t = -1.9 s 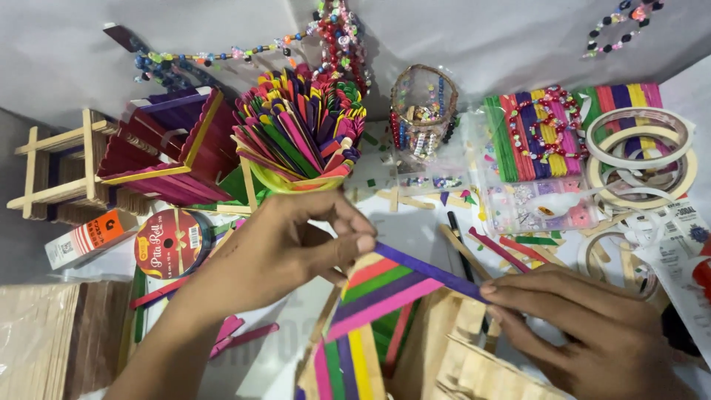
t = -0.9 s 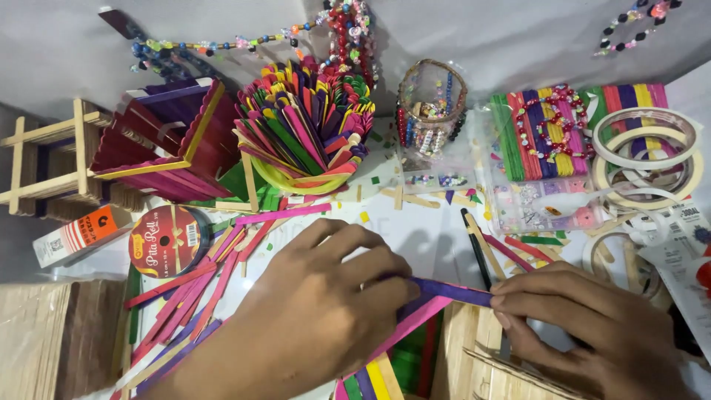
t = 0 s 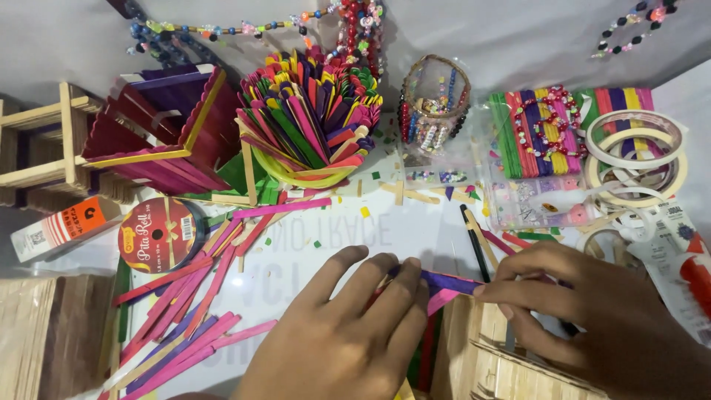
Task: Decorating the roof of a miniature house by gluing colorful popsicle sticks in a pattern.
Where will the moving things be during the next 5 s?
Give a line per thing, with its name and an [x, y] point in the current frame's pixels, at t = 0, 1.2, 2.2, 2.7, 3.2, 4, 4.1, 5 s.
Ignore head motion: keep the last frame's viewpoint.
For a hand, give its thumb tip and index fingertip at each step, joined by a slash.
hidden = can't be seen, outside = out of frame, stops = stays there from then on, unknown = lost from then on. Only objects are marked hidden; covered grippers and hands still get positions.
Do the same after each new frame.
purple popsicle stick: [435, 280] [452, 284] [428, 280] [463, 285] [468, 286] [538, 286] [540, 275] [521, 184]
black-handled scissors: [624, 383] [624, 383] [624, 383] [624, 383] [624, 383] [624, 383] [624, 383] [592, 319]
left hand: [420, 313]/[416, 292] [387, 282]/[386, 279] [410, 295]/[389, 286] [448, 292]/[444, 288] [449, 299]/[451, 287] [518, 303]/[530, 282] [489, 294]/[562, 265] [509, 192]/[511, 195]
right hand: [514, 309]/[482, 301] [479, 301]/[479, 296] [476, 303]/[471, 298] [525, 306]/[487, 286] [515, 309]/[504, 297] [554, 291]/[551, 273] [571, 277]/[565, 263] [633, 370]/[610, 314]

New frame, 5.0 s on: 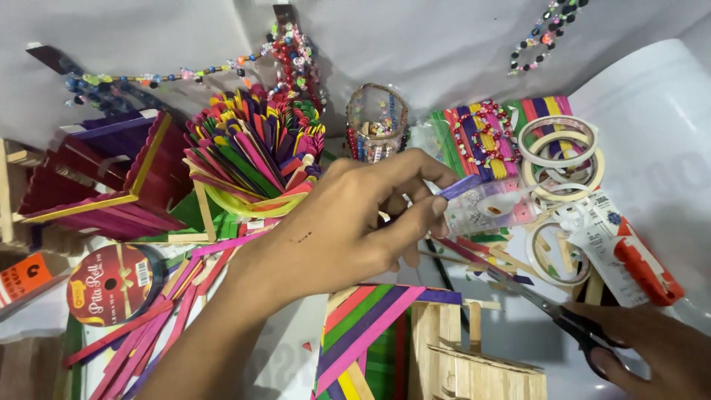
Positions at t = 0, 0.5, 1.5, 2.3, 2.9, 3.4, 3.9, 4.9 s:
purple popsicle stick: [447, 193] [448, 171] [462, 168] [453, 172] [462, 187] [460, 187] [447, 156] [444, 181]
black-handled scissors: [553, 310] [636, 282] [501, 213] [482, 217] [487, 214] [487, 217] [521, 195] [502, 222]
left hand: [436, 202]/[441, 204] [434, 182]/[465, 160] [452, 177]/[474, 160] [443, 182]/[465, 167] [452, 196]/[471, 179] [450, 192]/[470, 185] [446, 160]/[465, 128] [457, 182]/[481, 171]
right hand: [597, 354]/[569, 303] [623, 290]/[619, 276] [494, 282]/[479, 210] [473, 286]/[469, 214] [487, 287]/[465, 217] [477, 290]/[468, 217] [481, 259]/[493, 205] [473, 296]/[475, 236]

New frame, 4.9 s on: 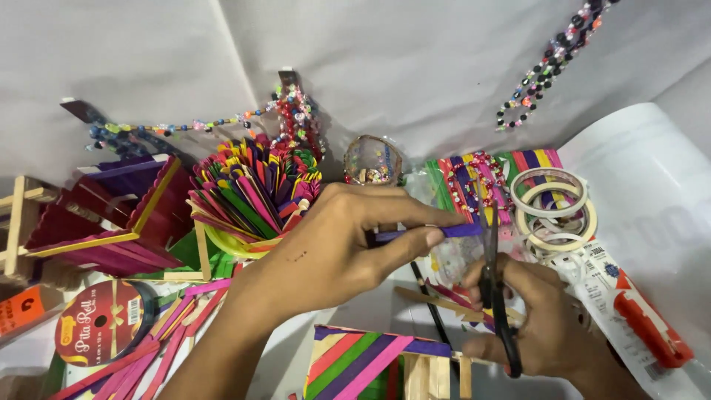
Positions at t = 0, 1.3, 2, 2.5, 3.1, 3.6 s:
purple popsicle stick: [428, 232] [437, 240] [447, 253] [388, 215] [390, 242] [249, 267]
black-handled scissors: [492, 272] [492, 280] [497, 276] [606, 271] [522, 340] [522, 340]
left hand: [439, 234]/[463, 224] [443, 248]/[479, 228] [456, 258]/[489, 239] [405, 214]/[426, 203] [396, 245]/[411, 226] [274, 259]/[268, 278]
right hand: [465, 348]/[468, 285] [457, 359]/[470, 301] [471, 363]/[473, 296] [562, 318]/[584, 283] [545, 351]/[553, 313] [491, 261]/[521, 270]

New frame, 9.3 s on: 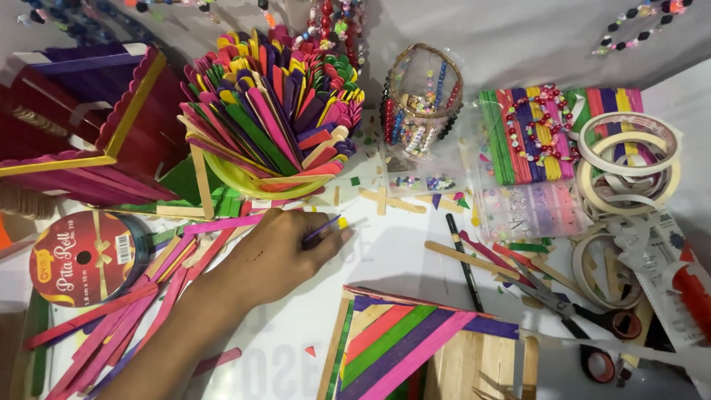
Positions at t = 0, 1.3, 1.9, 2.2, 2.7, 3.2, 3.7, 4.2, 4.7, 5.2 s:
purple popsicle stick: [320, 231] [306, 236] [310, 227] [276, 226] [250, 255] outside [452, 307] [412, 297] [403, 312] [414, 312]
small white glue bottle: hidden outside outside [579, 192] [568, 198] [560, 203] stops
left hand: [347, 233]/[309, 257] [341, 237]/[309, 259] [339, 238]/[302, 258] [278, 249]/[264, 256] [267, 283]/[266, 345] unknown

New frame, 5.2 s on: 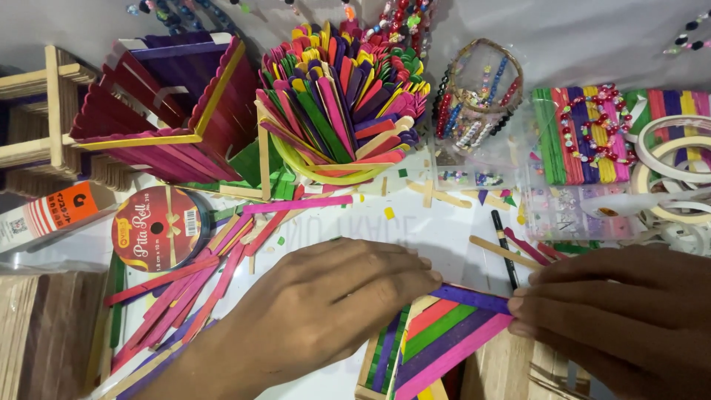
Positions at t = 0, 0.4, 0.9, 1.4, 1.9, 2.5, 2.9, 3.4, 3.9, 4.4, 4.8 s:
purple popsicle stick: [480, 300] [477, 299] [477, 299] [489, 300] [497, 303] [497, 305] [495, 305] [518, 314] [513, 316] [487, 308] [476, 309]
left hand: [412, 298]/[433, 281] [414, 298]/[426, 280] [407, 297]/[428, 292] [414, 302]/[424, 293] [418, 303]/[431, 292] [417, 339]/[435, 295] [418, 308]/[438, 293] [513, 320]/[510, 298] [514, 322]/[514, 309] [506, 311]/[503, 308] [461, 295]/[459, 305]
right hand: [544, 349]/[507, 323] [535, 344]/[510, 323] [529, 341]/[510, 318] [601, 324]/[546, 297] [590, 336]/[558, 315] [576, 334]/[558, 322] [561, 337]/[561, 333] [555, 322]/[559, 332] [531, 332]/[533, 324] [532, 333]/[528, 325] [537, 347]/[526, 327]

